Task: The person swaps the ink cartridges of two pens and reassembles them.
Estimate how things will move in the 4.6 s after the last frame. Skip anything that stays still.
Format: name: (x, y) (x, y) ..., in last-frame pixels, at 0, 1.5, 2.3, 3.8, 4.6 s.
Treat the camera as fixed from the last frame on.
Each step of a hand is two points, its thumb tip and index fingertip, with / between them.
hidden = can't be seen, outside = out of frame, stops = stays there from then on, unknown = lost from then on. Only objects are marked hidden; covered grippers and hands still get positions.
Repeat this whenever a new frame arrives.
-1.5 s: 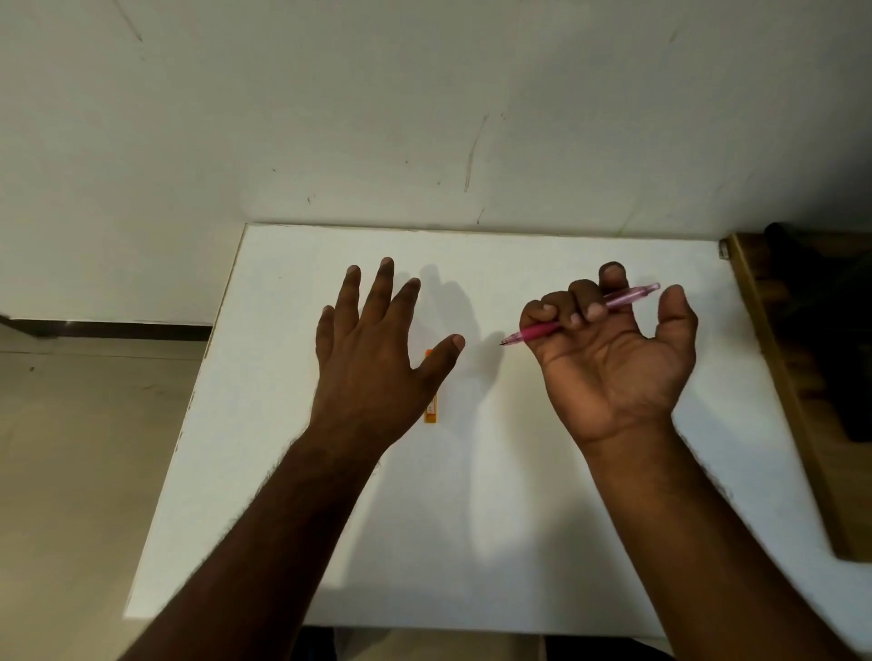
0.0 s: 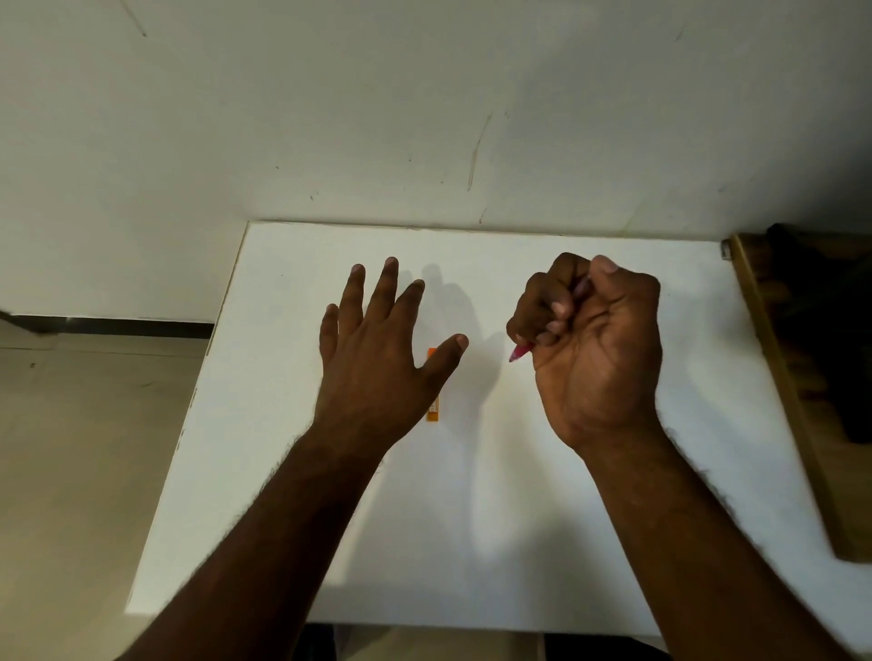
pink mechanical pencil: (556, 313) (578, 321) (583, 325) (535, 321) (566, 320)
right hand: (590, 268)/(565, 316) (639, 276)/(606, 309) (651, 289)/(619, 313) (543, 282)/(527, 333) (615, 263)/(587, 307)

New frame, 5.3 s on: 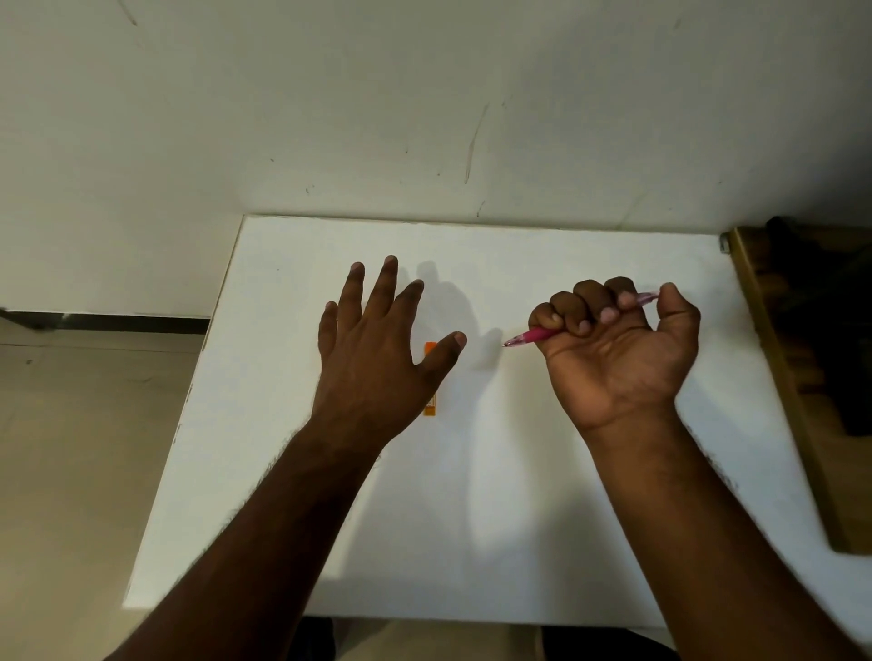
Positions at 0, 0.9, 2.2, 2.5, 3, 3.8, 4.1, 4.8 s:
left hand: (457, 329)/(416, 276) (457, 329)/(416, 277) (459, 331)/(417, 279) (461, 331)/(417, 281) (459, 331)/(417, 281) (473, 347)/(418, 276) (480, 338)/(411, 261) (480, 351)/(411, 262)

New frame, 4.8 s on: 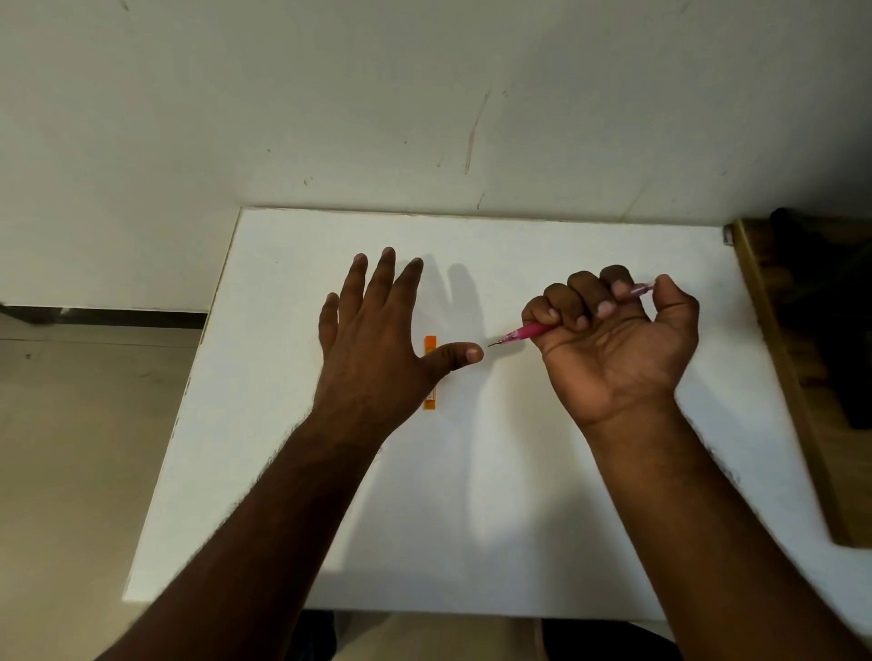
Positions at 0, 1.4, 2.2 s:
pink mechanical pencil: (575, 313) (574, 317) (501, 339)
left hand: (481, 343)/(411, 253) (487, 341)/(417, 256) (433, 319)/(399, 258)
right hand: (645, 277)/(616, 298) (640, 277)/(614, 302) (486, 317)/(501, 300)

